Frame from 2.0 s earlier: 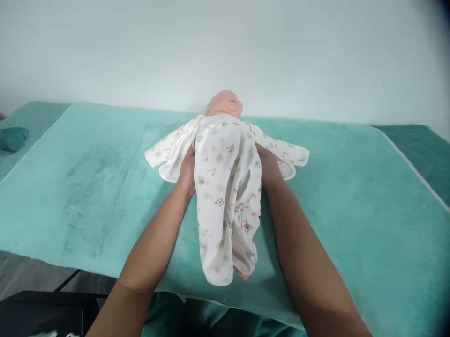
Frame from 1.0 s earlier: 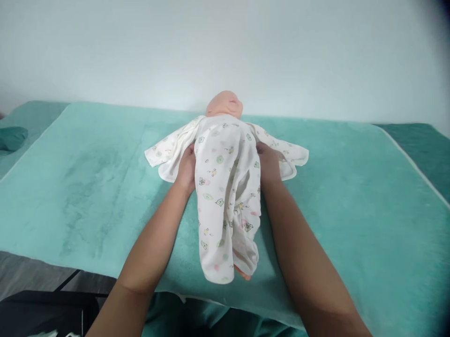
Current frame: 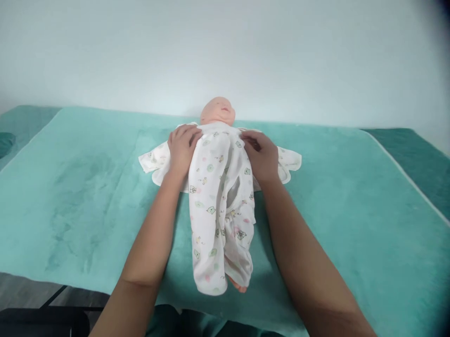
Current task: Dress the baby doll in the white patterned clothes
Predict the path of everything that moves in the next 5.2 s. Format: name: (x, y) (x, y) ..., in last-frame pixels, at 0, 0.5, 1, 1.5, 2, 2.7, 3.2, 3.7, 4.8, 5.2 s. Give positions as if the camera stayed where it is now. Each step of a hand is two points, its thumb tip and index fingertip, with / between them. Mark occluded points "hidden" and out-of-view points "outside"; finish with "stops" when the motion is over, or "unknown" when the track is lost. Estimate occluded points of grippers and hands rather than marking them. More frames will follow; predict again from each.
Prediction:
white patterned baby pants: (221, 195) (220, 197) (217, 197) (218, 196) (217, 201) (218, 208) (220, 213) (219, 212) (218, 208) (219, 212)
left hand: (201, 135)/(203, 135) (202, 137)/(197, 137) (195, 135)/(192, 136) (193, 141)/(201, 134) (173, 207)/(182, 198) (214, 278)/(212, 256) (199, 276)/(196, 262) (208, 280)/(200, 259) (196, 281)/(197, 263) (193, 280)/(187, 259)
right hand: (246, 142)/(242, 136) (225, 134)/(229, 136) (212, 122)/(216, 123) (240, 150)/(236, 140) (247, 251)/(247, 225) (228, 281)/(235, 278) (267, 302)/(269, 301) (244, 301)/(241, 290) (212, 306)/(202, 305) (211, 331)/(199, 329)

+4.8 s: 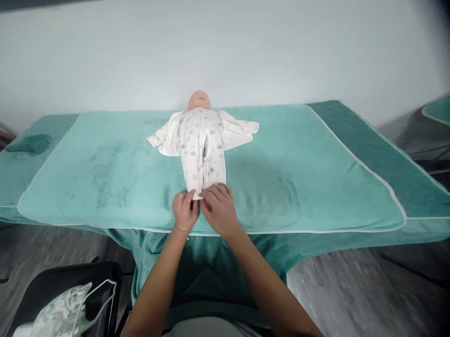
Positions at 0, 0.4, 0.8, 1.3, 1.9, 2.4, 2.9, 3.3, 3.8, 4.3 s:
left hand: (195, 199)/(194, 190) (193, 199)/(188, 190) (194, 206)/(189, 202) (191, 206)/(192, 205) (190, 207)/(192, 206) (172, 192)/(174, 188) (182, 154)/(186, 150) stops
right hand: (203, 198)/(198, 198) (203, 207)/(196, 204) (219, 202)/(214, 199) (223, 210)/(221, 205) (220, 198)/(217, 198) (230, 174)/(227, 173) (218, 149)/(216, 149) (217, 152)/(216, 153) (217, 152)/(217, 155) (218, 162)/(217, 162)

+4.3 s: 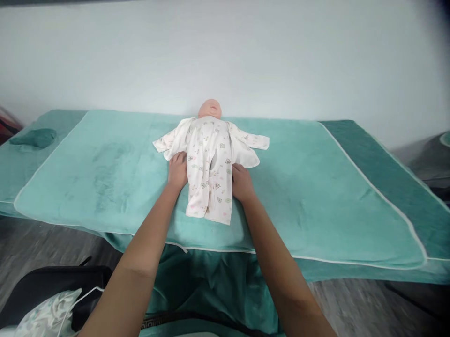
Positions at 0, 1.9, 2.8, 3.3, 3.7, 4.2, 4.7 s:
left hand: (191, 164)/(193, 160) (192, 164)/(195, 160) (185, 165)/(186, 171) (179, 165)/(183, 169) (176, 164)/(182, 163) (178, 164)/(183, 166) (178, 164)/(183, 167)

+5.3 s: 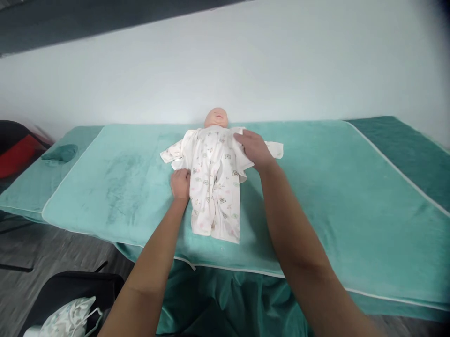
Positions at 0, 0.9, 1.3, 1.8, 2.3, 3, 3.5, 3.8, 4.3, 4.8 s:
white patterned baby shirt: (184, 153) (184, 154) (191, 150) (212, 150) (217, 155) stops
left hand: (186, 175)/(191, 178) (175, 169)/(172, 163) (179, 163)/(177, 158) (219, 179)/(226, 181) (213, 129)/(215, 128) (218, 123)/(220, 123) (217, 123)/(216, 120) (218, 121)/(217, 119) (215, 124)/(215, 118) (212, 128)/(215, 120)
right hand: (233, 136)/(241, 144) (231, 149)/(233, 157) (224, 148)/(221, 139) (227, 139)/(224, 141) (217, 130)/(223, 134) (223, 119)/(222, 122) (220, 122)/(219, 123) (217, 128)/(219, 125) (216, 126)/(217, 119) (224, 125)/(222, 122)

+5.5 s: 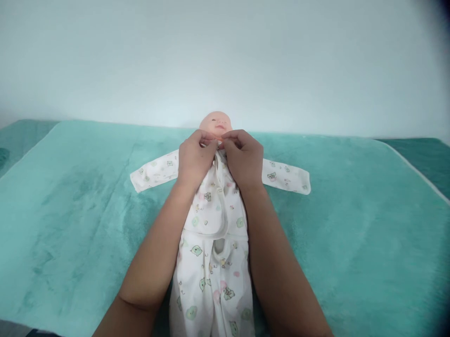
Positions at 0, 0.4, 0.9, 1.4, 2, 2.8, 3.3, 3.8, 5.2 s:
left hand: (212, 145)/(215, 142) (212, 147)/(216, 139) (216, 147)/(216, 137) (213, 147)/(212, 132) (215, 145)/(215, 131) (207, 143)/(211, 134) (202, 159)/(208, 155) (213, 168)/(214, 168) (213, 161)/(212, 166)
right hand: (228, 144)/(222, 140) (227, 144)/(222, 142) (224, 144)/(219, 141) (224, 152)/(217, 141) (220, 153)/(213, 139) (226, 148)/(219, 140) (214, 170)/(235, 180) (221, 168)/(230, 179) (210, 171)/(218, 163)

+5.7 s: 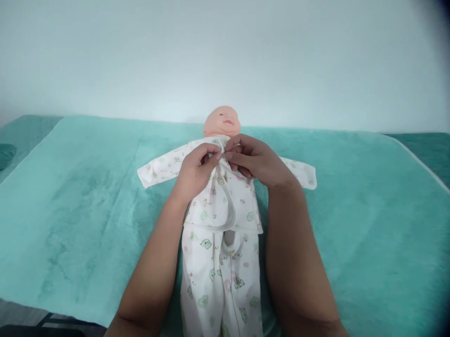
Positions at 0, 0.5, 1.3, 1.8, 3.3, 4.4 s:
white patterned baby shirt: (223, 188) (224, 188) (223, 189) (220, 188) (227, 188) (227, 175)
left hand: (218, 155)/(220, 156) (219, 160)/(220, 151) (216, 150)/(217, 156) (220, 187)/(218, 191) (228, 194)/(221, 201) (221, 194)/(224, 196)
right hand: (223, 156)/(227, 154) (224, 156)/(226, 155) (228, 150)/(228, 154) (234, 185)/(234, 186) (234, 192)/(240, 197) (224, 203)/(229, 190)

